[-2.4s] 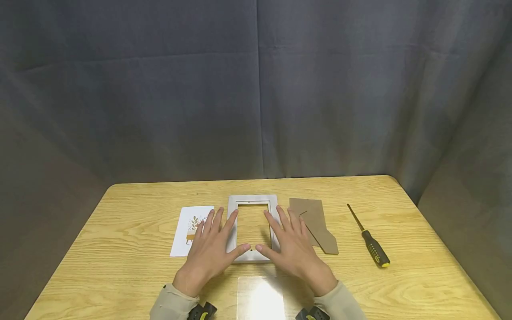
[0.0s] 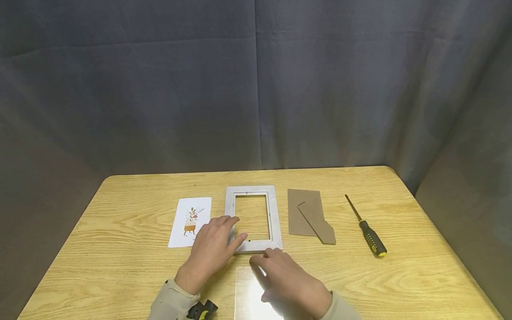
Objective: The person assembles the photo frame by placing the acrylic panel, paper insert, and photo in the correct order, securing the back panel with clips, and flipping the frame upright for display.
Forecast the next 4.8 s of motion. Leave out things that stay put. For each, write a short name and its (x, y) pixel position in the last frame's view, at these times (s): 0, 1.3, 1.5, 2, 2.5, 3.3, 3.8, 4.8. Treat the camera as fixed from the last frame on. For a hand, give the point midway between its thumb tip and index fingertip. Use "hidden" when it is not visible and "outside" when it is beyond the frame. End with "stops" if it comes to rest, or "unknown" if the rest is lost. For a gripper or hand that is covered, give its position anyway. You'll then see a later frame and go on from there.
clear acrylic panel: (258, 295) (260, 288) (260, 287) (265, 275) (270, 253) (270, 226) (268, 222) (255, 214)
left hand: (245, 223) (243, 222) (242, 220) (240, 219) (240, 221) (238, 228) (238, 229) (238, 235)

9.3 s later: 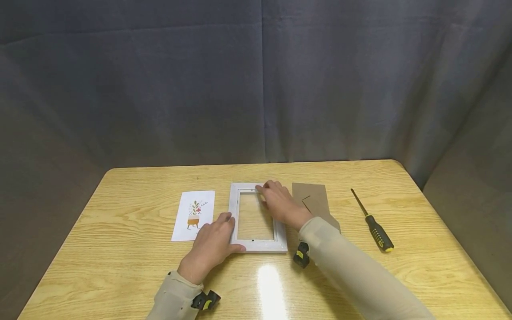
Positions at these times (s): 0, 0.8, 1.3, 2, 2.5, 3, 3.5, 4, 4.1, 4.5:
right hand: (260, 192) (258, 195) (257, 196) (255, 202) (255, 201) (255, 197) (259, 198) (268, 198) (270, 200) (274, 204)

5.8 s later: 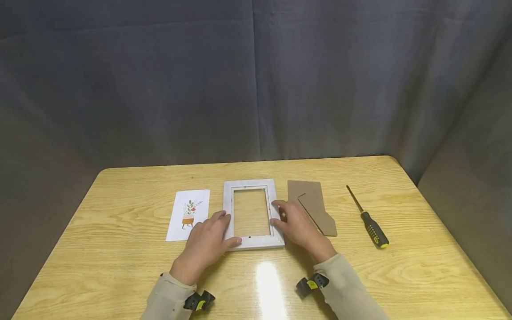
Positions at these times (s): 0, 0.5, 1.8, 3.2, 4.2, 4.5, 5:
white paper print of a flower vase: (188, 214) (188, 214) (189, 213) (204, 196) (212, 187) (218, 190) (232, 199)
left hand: (238, 223) (223, 211) (208, 219) (196, 197) (202, 193) (210, 195) (225, 201)

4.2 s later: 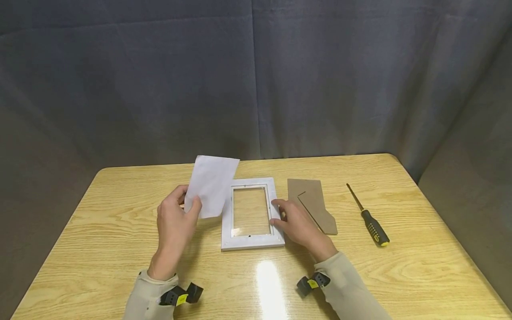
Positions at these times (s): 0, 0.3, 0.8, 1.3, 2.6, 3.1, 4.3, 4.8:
white paper print of a flower vase: (211, 186) (218, 189) (232, 198) (237, 208) (242, 209) (244, 209) (247, 209) (249, 208)
left hand: (202, 192) (210, 194) (225, 200) (230, 202) (230, 207) (234, 211) (239, 215) (240, 215)

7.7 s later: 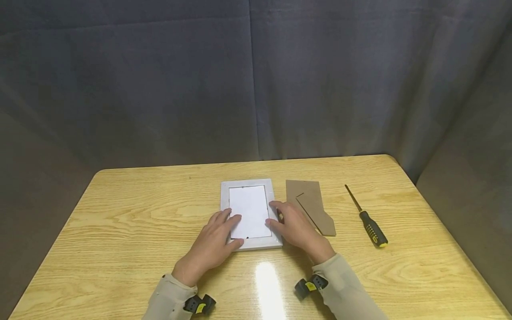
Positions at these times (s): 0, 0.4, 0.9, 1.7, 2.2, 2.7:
right hand: (269, 209) (269, 208) (282, 197) (303, 201) stops

